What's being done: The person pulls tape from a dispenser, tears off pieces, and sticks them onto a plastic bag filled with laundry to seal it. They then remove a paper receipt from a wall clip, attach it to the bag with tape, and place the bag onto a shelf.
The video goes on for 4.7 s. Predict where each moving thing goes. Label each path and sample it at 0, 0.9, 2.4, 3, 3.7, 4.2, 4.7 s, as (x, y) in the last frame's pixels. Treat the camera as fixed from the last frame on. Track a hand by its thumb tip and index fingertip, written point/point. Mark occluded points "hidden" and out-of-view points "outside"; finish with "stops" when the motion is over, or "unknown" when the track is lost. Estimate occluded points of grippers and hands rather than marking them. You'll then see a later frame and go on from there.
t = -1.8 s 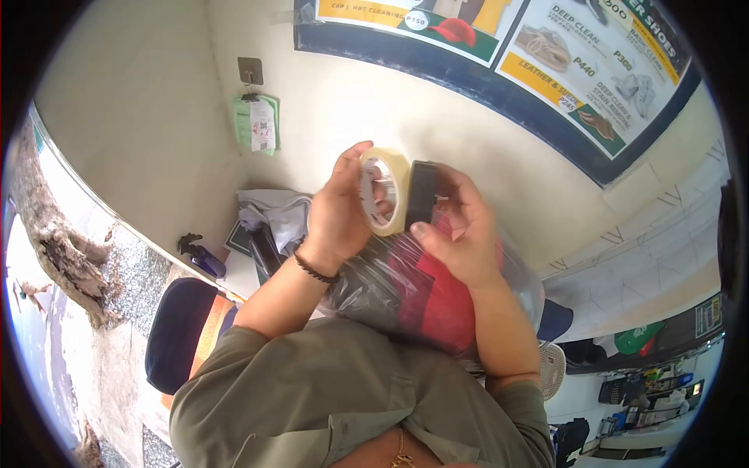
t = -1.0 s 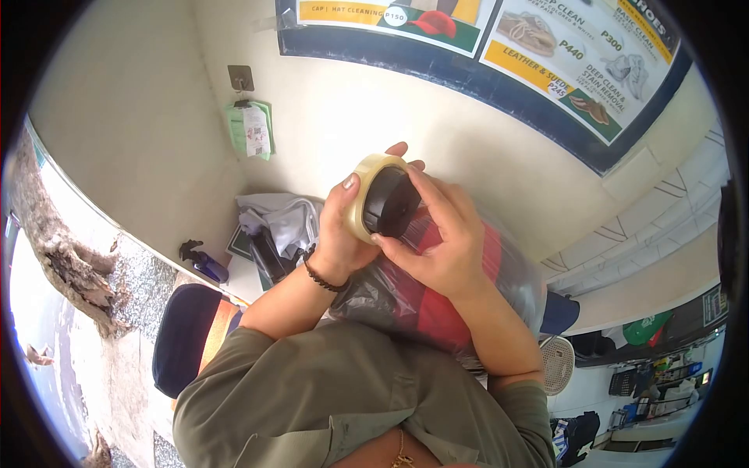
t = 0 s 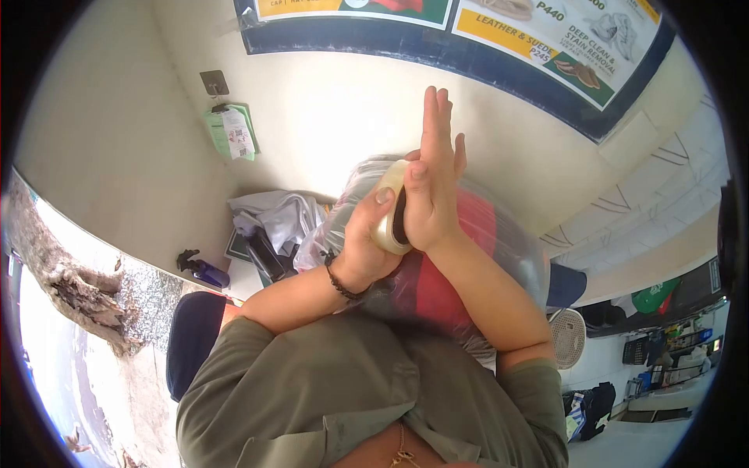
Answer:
roll of clear yellowish tape: (392, 207) (382, 150) (380, 168) (360, 153) (349, 149) (350, 143) (360, 146)
black plastic tape spool hub: (400, 214) (382, 154) (379, 172) (357, 160) (342, 162) (341, 156) (352, 157)
left hand: (381, 186)/(422, 161) (372, 168)/(352, 128) (353, 159)/(362, 140) (385, 189)/(332, 112) (355, 171)/(300, 109) (372, 178)/(297, 99) (374, 178)/(319, 100)
right hand: (421, 164)/(433, 95) (402, 167)/(398, 146) (409, 157)/(391, 154) (383, 200)/(383, 154) (383, 191)/(376, 170) (395, 175)/(392, 163) (400, 174)/(401, 175)

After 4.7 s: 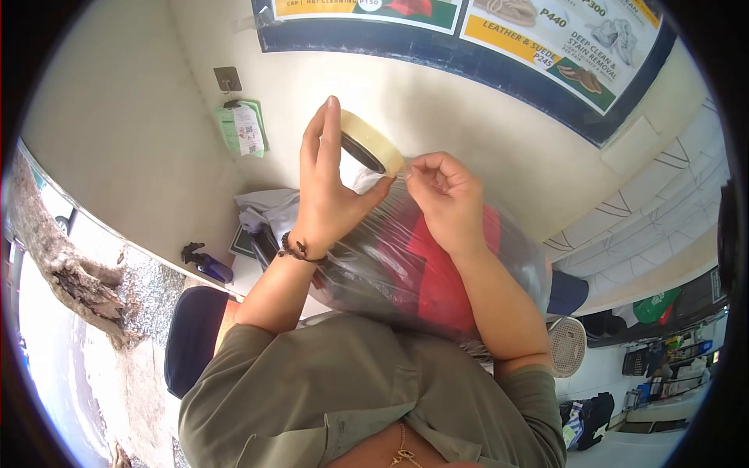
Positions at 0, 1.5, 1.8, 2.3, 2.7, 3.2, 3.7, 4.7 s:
roll of clear yellowish tape: (370, 143) (250, 232) (253, 234) (248, 237) (248, 234) (261, 235) (262, 238) (256, 231)
black plastic tape spool hub: (362, 153) (247, 237) (250, 237) (243, 243) (242, 238) (256, 239) (258, 243) hidden
left hand: (382, 175)/(332, 97) (262, 246)/(244, 214) (262, 245)/(249, 219) (245, 257)/(235, 227) (248, 242)/(234, 225) (245, 232)/(256, 215) (251, 228)/(256, 224) (286, 270)/(271, 226)
right hand: (407, 172)/(408, 173) (263, 237)/(269, 239) (264, 238)/(271, 242) (278, 265)/(281, 273) (292, 280)/(296, 284) (297, 283)/(298, 285) (297, 285)/(298, 288) (306, 302)/(309, 300)

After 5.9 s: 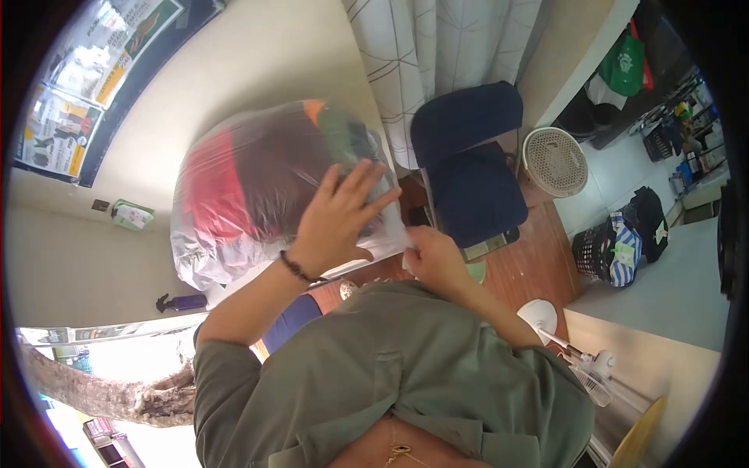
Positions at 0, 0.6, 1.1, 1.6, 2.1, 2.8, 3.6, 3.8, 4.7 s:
left hand: (376, 251)/(395, 191) (400, 209)/(402, 194) (399, 278)/(415, 260) (292, 199)/(260, 174) (352, 229)/(344, 211) (377, 216)/(379, 198) (407, 236)/(406, 223) (398, 214)/(389, 193) (390, 191)/(386, 188)
right hand: (405, 254)/(405, 231) (425, 215)/(401, 233) (381, 210)/(374, 229) (370, 217)/(383, 212) (397, 204)/(394, 199) (425, 195)/(438, 182) (401, 214)/(398, 211) (415, 186)/(402, 182) (389, 163)/(379, 167)

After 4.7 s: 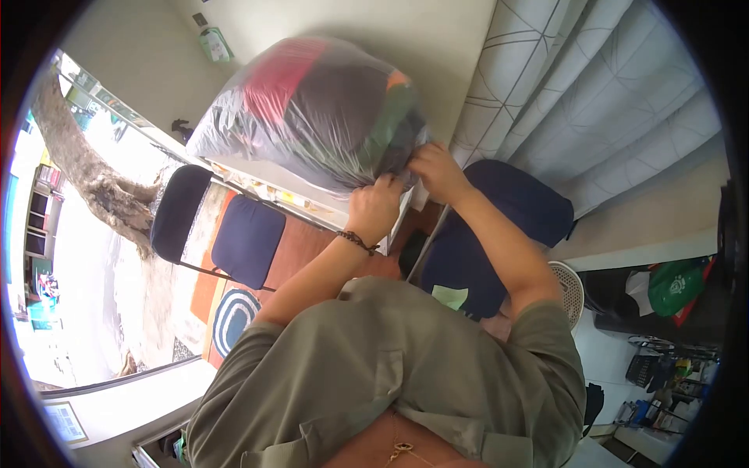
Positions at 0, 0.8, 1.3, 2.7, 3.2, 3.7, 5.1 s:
clear plastic bag of laundry: (316, 115) (317, 115) (310, 114) (342, 115) (348, 115) (340, 115) (339, 119)
left hand: (396, 190)/(396, 186) (387, 197)/(394, 180) (213, 148)/(187, 147) (237, 128)/(233, 123) (235, 140)/(233, 126) (240, 140)/(237, 133) (220, 195)/(221, 177)
right hand: (417, 172)/(406, 168) (418, 177)/(419, 162) (339, 146)/(348, 120) (201, 158)/(206, 153) (216, 162)/(220, 151) (196, 168)/(194, 161) (226, 132)/(232, 138)

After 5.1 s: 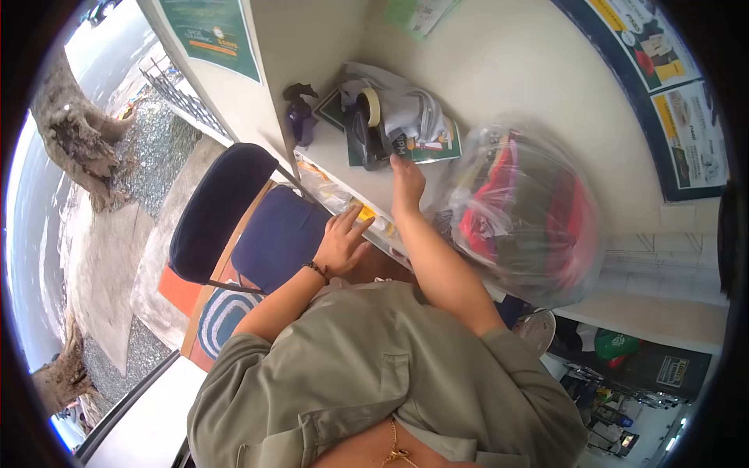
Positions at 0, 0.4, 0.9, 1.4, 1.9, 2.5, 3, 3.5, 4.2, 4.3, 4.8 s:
strip of clear tape: hidden (390, 174) (386, 210) (420, 234) (437, 212) (440, 250) (432, 247) (437, 235) hidden hidden hidden
left hand: (366, 244)/(372, 219) (353, 233)/(356, 210) (382, 200)/(378, 184) (420, 218)/(417, 188) (440, 182)/(437, 158) (419, 213)/(426, 200) (427, 250)/(428, 244) (434, 222)/(433, 216) (425, 215)/(419, 179) (428, 214)/(424, 181) (422, 212)/(419, 169)
right hand: (395, 154)/(393, 163) (393, 179)/(392, 185) (389, 212)/(388, 217) (420, 254)/(422, 248) (428, 237)/(429, 235) (439, 262)/(447, 246) (426, 252)/(430, 241) (437, 253)/(441, 248) (546, 240)/(551, 243) (565, 204)/(569, 208) (591, 209)/(599, 216)

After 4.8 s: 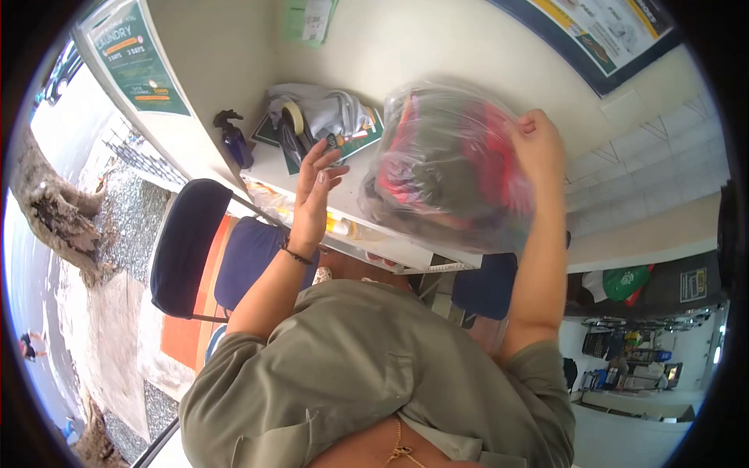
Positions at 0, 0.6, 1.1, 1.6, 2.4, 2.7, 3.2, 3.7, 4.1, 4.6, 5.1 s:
strip of clear tape: hidden (365, 197) (365, 188) (382, 202) hidden hidden hidden hidden hidden hidden hidden
strip of clear tape: hidden hidden hidden hidden hidden hidden (322, 163) (333, 200) (352, 236) (371, 218) (368, 211)
left hand: (323, 170)/(322, 142) (321, 176)/(329, 153) (365, 167)/(350, 146) (380, 215)/(378, 183) (321, 157)/(311, 149) (311, 141)/(304, 149) (329, 165)/(331, 173) (332, 193)/(330, 199) (355, 243)/(340, 234) (349, 215)/(358, 206) (352, 222)/(357, 205)
right hand: (505, 120)/(520, 126) (368, 210)/(375, 210) (361, 208)/(368, 214) (388, 220)/(394, 226) (421, 240)/(431, 252) (402, 256)/(412, 266) (400, 255)/(408, 266) (384, 251)/(393, 251) (354, 245)/(362, 227) (378, 226)/(375, 225) (378, 225)/(374, 223)

